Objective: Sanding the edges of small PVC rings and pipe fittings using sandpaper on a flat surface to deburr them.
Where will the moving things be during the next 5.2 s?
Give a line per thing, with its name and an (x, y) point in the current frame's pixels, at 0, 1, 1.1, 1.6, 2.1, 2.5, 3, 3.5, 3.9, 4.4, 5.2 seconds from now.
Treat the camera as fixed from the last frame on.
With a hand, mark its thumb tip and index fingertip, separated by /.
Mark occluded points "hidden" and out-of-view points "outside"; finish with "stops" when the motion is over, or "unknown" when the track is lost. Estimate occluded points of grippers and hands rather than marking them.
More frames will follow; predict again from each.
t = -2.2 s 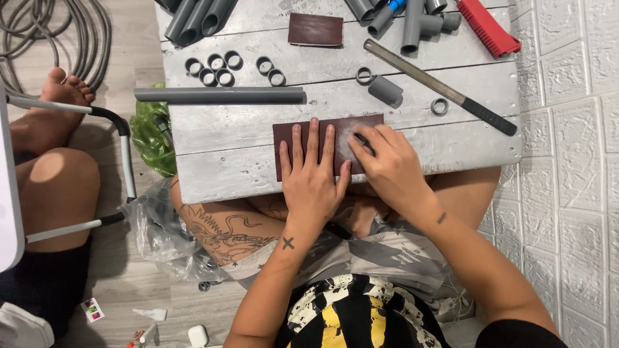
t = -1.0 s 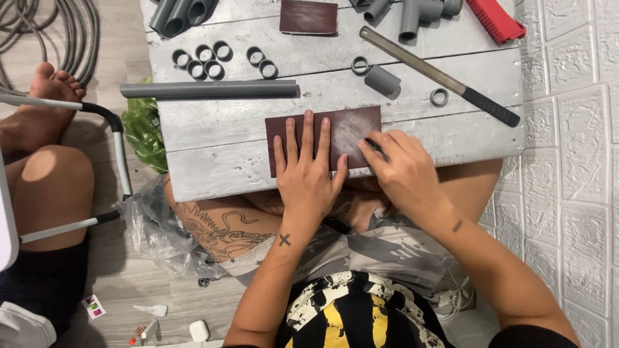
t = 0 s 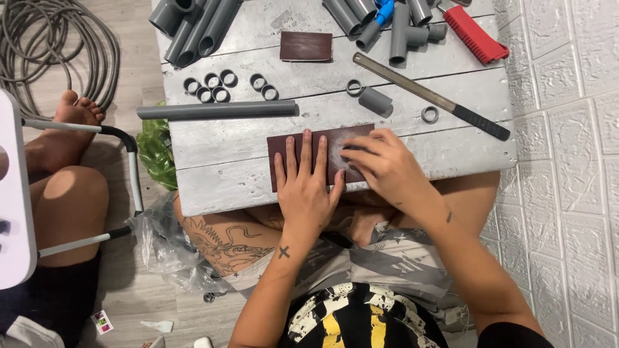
small gray PVC ring: (350, 157) (354, 161) (345, 156) (358, 141) (349, 159) (346, 154) (356, 146) (333, 139) (360, 182) (378, 225) (321, 191)
left hand: (340, 168)/(324, 137) (340, 166)/(323, 134) (339, 167)/(323, 133) (340, 168)/(323, 135) (339, 167)/(321, 134) (338, 167)/(322, 135) (338, 168)/(322, 137) (332, 173)/(318, 140) (280, 177)/(306, 149) (340, 226)/(341, 214) (320, 202)/(318, 191)
right hand: (348, 160)/(342, 152) (348, 162)/(344, 145) (342, 157)/(338, 143) (350, 147)/(348, 126) (342, 162)/(337, 152) (342, 156)/(337, 151) (350, 149)/(345, 135) (336, 153)/(337, 133) (360, 196)/(371, 166) (375, 247)/(397, 219) (329, 170)/(311, 156)

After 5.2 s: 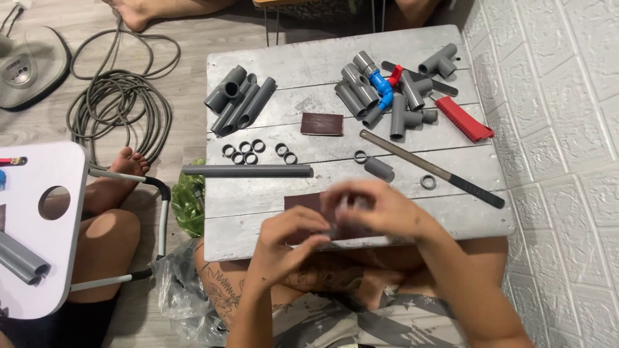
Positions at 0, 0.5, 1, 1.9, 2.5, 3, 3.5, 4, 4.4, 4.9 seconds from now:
small gray PVC ring: (329, 233) (297, 147) (347, 95) (343, 95) (337, 97) (341, 102) (347, 106) (342, 105) (337, 101) hidden
small folded brown sandpaper: (322, 124) (319, 120) (359, 79) (347, 77) (339, 76) (340, 78) (340, 76) (339, 79) (339, 80) (338, 87)
left hand: (328, 242)/(326, 232) (311, 157)/(302, 135) (354, 104)/(344, 85) (347, 102)/(339, 86) (344, 104)/(334, 90) (348, 111)/(339, 97) (353, 114)/(345, 100) (349, 114)/(341, 101) (340, 109)/(332, 98) (341, 117)/(336, 111)
right hand: (336, 217)/(322, 206) (328, 127)/(326, 121) (368, 93)/(364, 85) (361, 97)/(352, 77) (349, 109)/(340, 88) (352, 116)/(342, 92) (354, 115)/(341, 91) (354, 118)/(341, 94) (356, 120)/(342, 97) (353, 132)/(339, 109)

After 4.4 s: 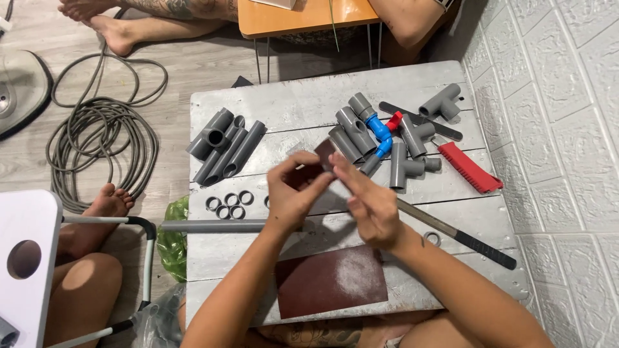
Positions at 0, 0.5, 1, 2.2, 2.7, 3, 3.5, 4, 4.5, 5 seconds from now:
small gray PVC ring: (327, 165) hidden hidden (332, 170) (336, 172) (341, 176) (330, 171) (328, 168) (342, 175) (338, 173)
small folded brown sandpaper: (328, 153) (326, 161) (323, 165) (329, 154) (328, 152) (326, 150) (326, 158) (324, 152) (330, 149) (327, 147)
left hand: (331, 175)/(321, 162) (333, 182)/(327, 174) (340, 191)/(332, 189) (336, 175)/(327, 163) (337, 175)/(332, 168) (343, 180)/(337, 170) (336, 174)/(327, 164) (331, 172)/(322, 157) (346, 180)/(339, 169) (341, 176)/(332, 163)
right hand: (349, 195)/(332, 167) (346, 209)/(329, 182) (344, 210)/(325, 182) (350, 199)/(336, 167) (352, 188)/(335, 155) (352, 180)/(335, 149) (352, 191)/(333, 161) (349, 186)/(335, 157) (352, 183)/(338, 153) (347, 181)/(333, 150)

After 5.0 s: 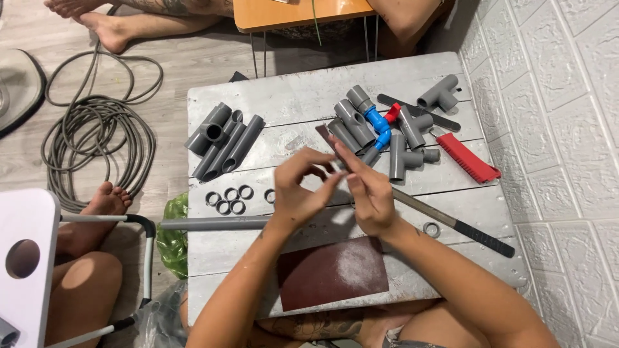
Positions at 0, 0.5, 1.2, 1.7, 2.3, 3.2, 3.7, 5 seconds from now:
small gray PVC ring: (339, 165) (342, 164) (332, 156) (327, 152) (334, 210) (329, 155) (319, 153) (315, 149)
small folded brown sandpaper: (328, 138) (328, 138) (326, 139) (345, 144) (349, 148) (336, 142) (325, 148) (342, 148)
left hand: (343, 168)/(333, 155) (343, 165)/(334, 151) (338, 161)/(326, 145) (328, 161)/(323, 141) (323, 215)/(339, 197) (320, 158)/(327, 152) (325, 161)/(320, 150) (320, 159)/(313, 138)
right hand: (349, 173)/(334, 142) (349, 173)/(334, 141) (348, 177)/(332, 145) (366, 166)/(353, 129) (365, 164)/(349, 132) (357, 182)/(341, 145) (348, 189)/(330, 156) (355, 165)/(352, 158)

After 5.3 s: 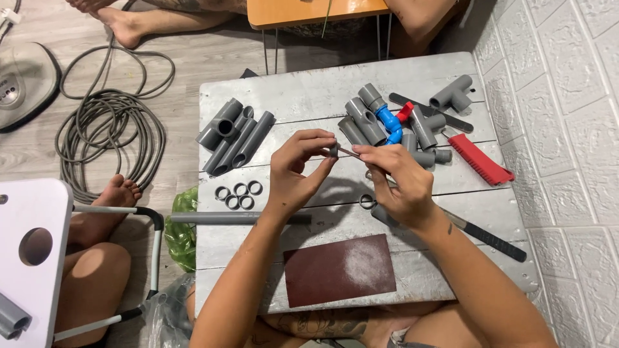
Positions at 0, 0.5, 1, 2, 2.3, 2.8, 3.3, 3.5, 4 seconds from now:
small gray PVC ring: (333, 151) (337, 152) (338, 150) (325, 150) (323, 150) (328, 154) (333, 154) (340, 160) (351, 167)
left hand: (337, 155)/(334, 138) (339, 156)/(338, 141) (343, 155)/(339, 140) (331, 149)/(321, 152) (330, 152)/(317, 154) (330, 154)/(319, 153) (337, 161)/(327, 142) (346, 166)/(338, 146) (353, 175)/(345, 155)
right hand: (368, 155)/(360, 154) (370, 152)/(363, 157) (375, 151)/(365, 154) (369, 177)/(357, 169) (360, 184)/(345, 171) (357, 182)/(342, 155) (369, 182)/(353, 144) (364, 183)/(347, 143) (361, 187)/(350, 143)

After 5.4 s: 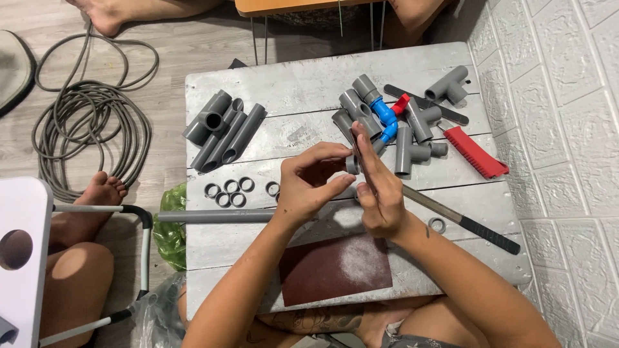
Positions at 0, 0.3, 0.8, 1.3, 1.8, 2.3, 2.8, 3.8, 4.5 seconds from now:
small gray PVC ring: (352, 163) (354, 167) (350, 165) (349, 163) (343, 164) (344, 161) (356, 104) (282, 232) (346, 328)
small folded brown sandpaper: (356, 148) (353, 150) (350, 149) (348, 148) (336, 139) (342, 206) stops
left hand: (354, 177)/(349, 151) (355, 181)/(349, 153) (351, 177)/(345, 152) (351, 175)/(344, 150) (350, 170)/(343, 148) (348, 172)/(332, 128) (341, 168)/(348, 177) (225, 300)/(199, 253) outside/(341, 343)
right hand: (359, 179)/(356, 133) (359, 182)/(353, 135) (355, 185)/(350, 142) (358, 179)/(351, 138) (350, 171)/(335, 139) (350, 162)/(347, 153) (362, 106)/(363, 90) (297, 226)/(293, 205) (352, 328)/(357, 322)

